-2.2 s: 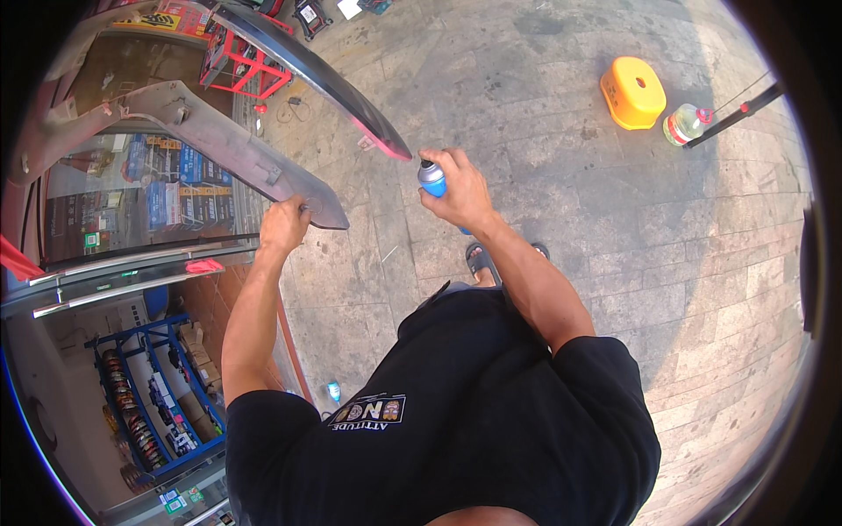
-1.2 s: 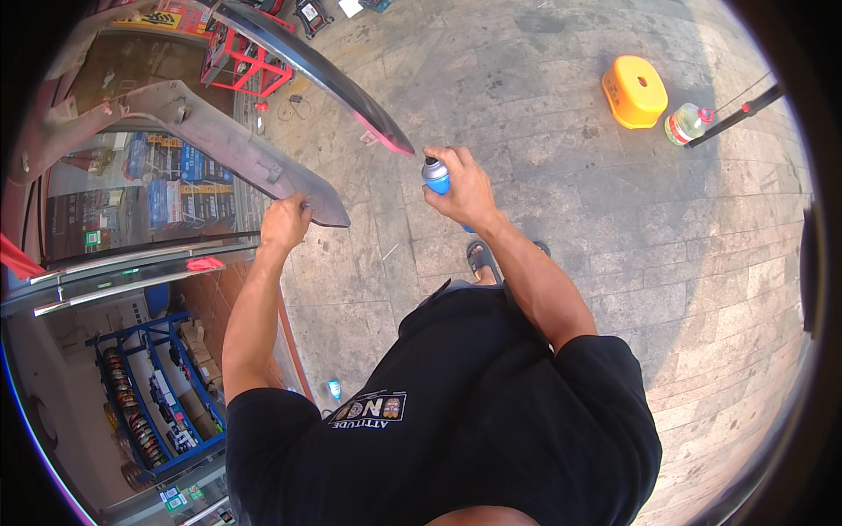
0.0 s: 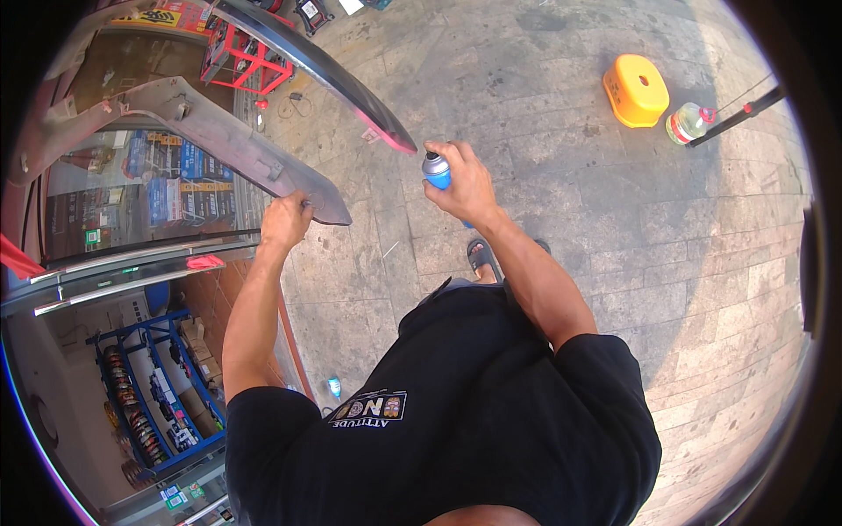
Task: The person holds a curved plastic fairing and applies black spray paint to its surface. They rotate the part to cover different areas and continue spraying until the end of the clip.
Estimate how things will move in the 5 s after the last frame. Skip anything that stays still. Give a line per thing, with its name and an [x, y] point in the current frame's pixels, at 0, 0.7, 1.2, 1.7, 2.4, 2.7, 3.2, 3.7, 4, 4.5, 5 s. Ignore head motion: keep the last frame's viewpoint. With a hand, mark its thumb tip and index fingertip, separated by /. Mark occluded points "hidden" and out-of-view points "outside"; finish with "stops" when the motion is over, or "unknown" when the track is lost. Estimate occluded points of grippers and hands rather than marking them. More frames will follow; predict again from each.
blue spray paint can: [438, 175] [438, 176] [484, 165] [537, 181] [444, 176] [444, 185] [442, 170] [442, 177] [442, 180] [455, 175] [442, 176]
right hand: [431, 182]/[430, 145] [431, 184]/[430, 146] [480, 162]/[495, 122] [546, 153]/[573, 122] [433, 182]/[431, 148] [439, 180]/[435, 145] [434, 181]/[423, 148] [436, 185]/[425, 154] [437, 188]/[428, 155] [447, 181]/[442, 148] [437, 184]/[433, 151]

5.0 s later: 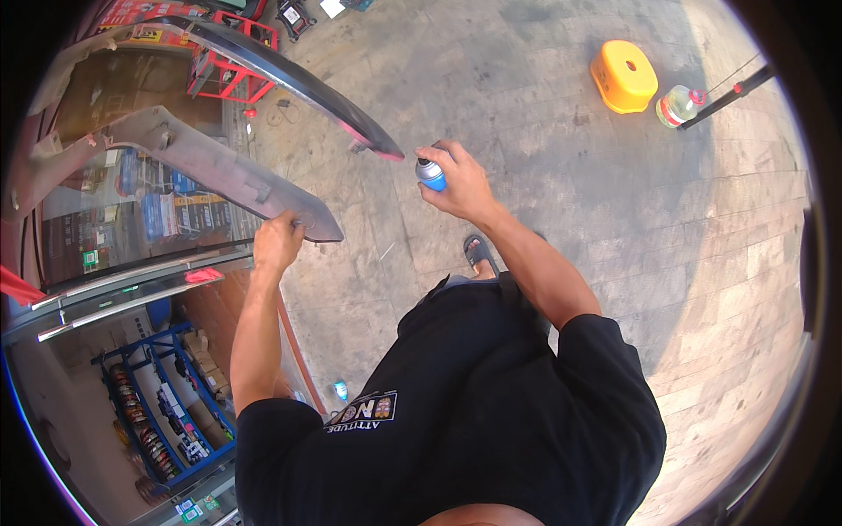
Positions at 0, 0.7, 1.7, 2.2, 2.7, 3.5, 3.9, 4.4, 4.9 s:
blue spray paint can: [432, 178] [437, 184] [426, 186] [428, 186] [430, 184] [423, 179] [437, 186] [435, 189] [394, 160]
right hand: [427, 186]/[420, 153] [433, 193]/[428, 161] [419, 196]/[410, 162] [424, 197]/[416, 164] [424, 193]/[417, 160] [419, 189]/[410, 157] [433, 195]/[424, 163] [430, 197]/[421, 166] [391, 173]/[376, 137]

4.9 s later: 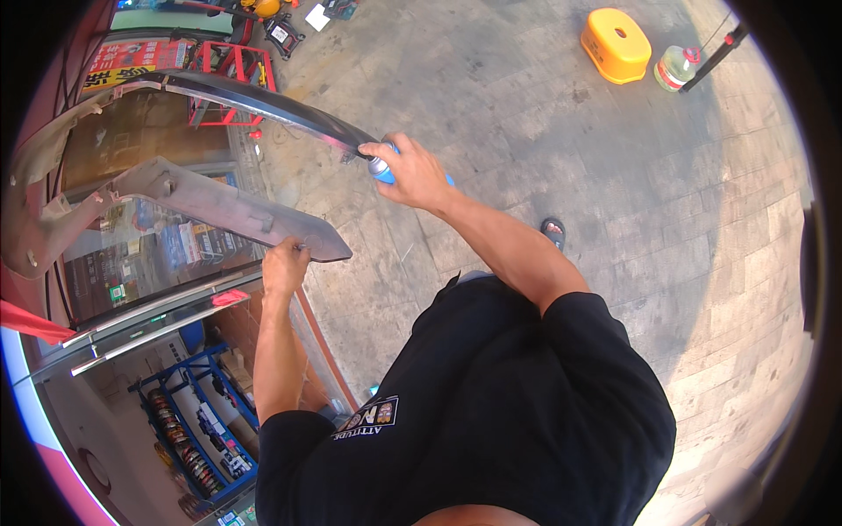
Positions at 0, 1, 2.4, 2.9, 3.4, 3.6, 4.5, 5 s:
blue spray paint can: [385, 170] [380, 151] [426, 159] [429, 186] [448, 200] [452, 196] [401, 188] [385, 214]
curved black plastic fairing: [192, 192] [190, 194] [222, 127] [235, 153] [247, 180] [250, 171] [294, 176] [294, 176]
left hand: [307, 249]/[299, 244] [305, 255]/[298, 250] [332, 260]/[327, 261] [331, 307]/[328, 311] [267, 321]/[287, 293] [264, 320]/[288, 289] [332, 331]/[319, 327] [455, 304]/[456, 305]
right hand: [385, 182]/[363, 151] [383, 162]/[364, 131] [407, 162]/[395, 136] [412, 192]/[391, 169] [435, 208]/[413, 187] [442, 206]/[419, 184] [400, 201]/[378, 178] [384, 227]/[362, 200]

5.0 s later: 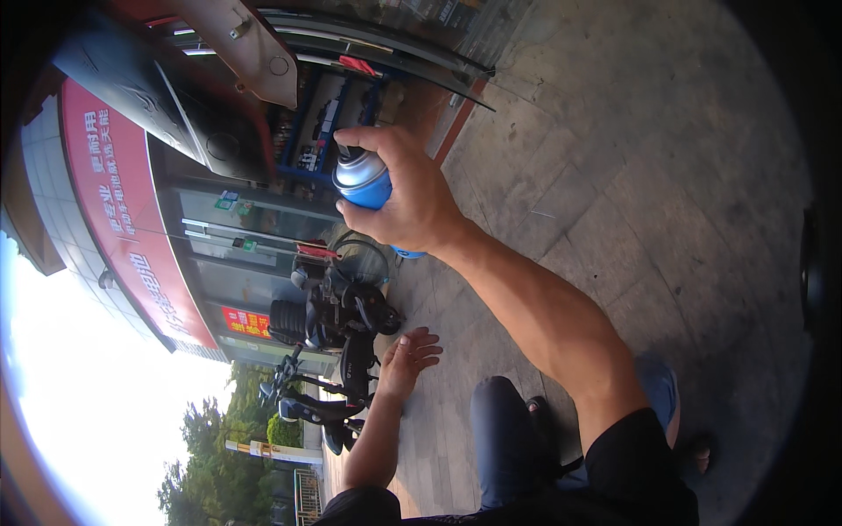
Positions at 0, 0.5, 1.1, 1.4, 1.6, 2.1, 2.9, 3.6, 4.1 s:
blue spray paint can: [372, 191] [375, 190] [384, 185] [388, 197] [376, 196] [373, 177] [376, 140] [374, 134] [380, 106]
left hand: [403, 336]/[425, 330] [478, 367]/[492, 371] [482, 368]/[495, 370] [481, 370]/[494, 372] [480, 371]/[494, 373] [482, 374]/[495, 375] [486, 371]/[499, 370] [491, 370]/[505, 369] [503, 362]/[517, 361]
right hand: [347, 206]/[343, 138] [350, 205]/[345, 141] [363, 197]/[358, 137] [365, 205]/[362, 147] [358, 209]/[352, 157] [352, 185]/[346, 130] [351, 145]/[342, 90] [353, 143]/[339, 92] [361, 112]/[340, 62]

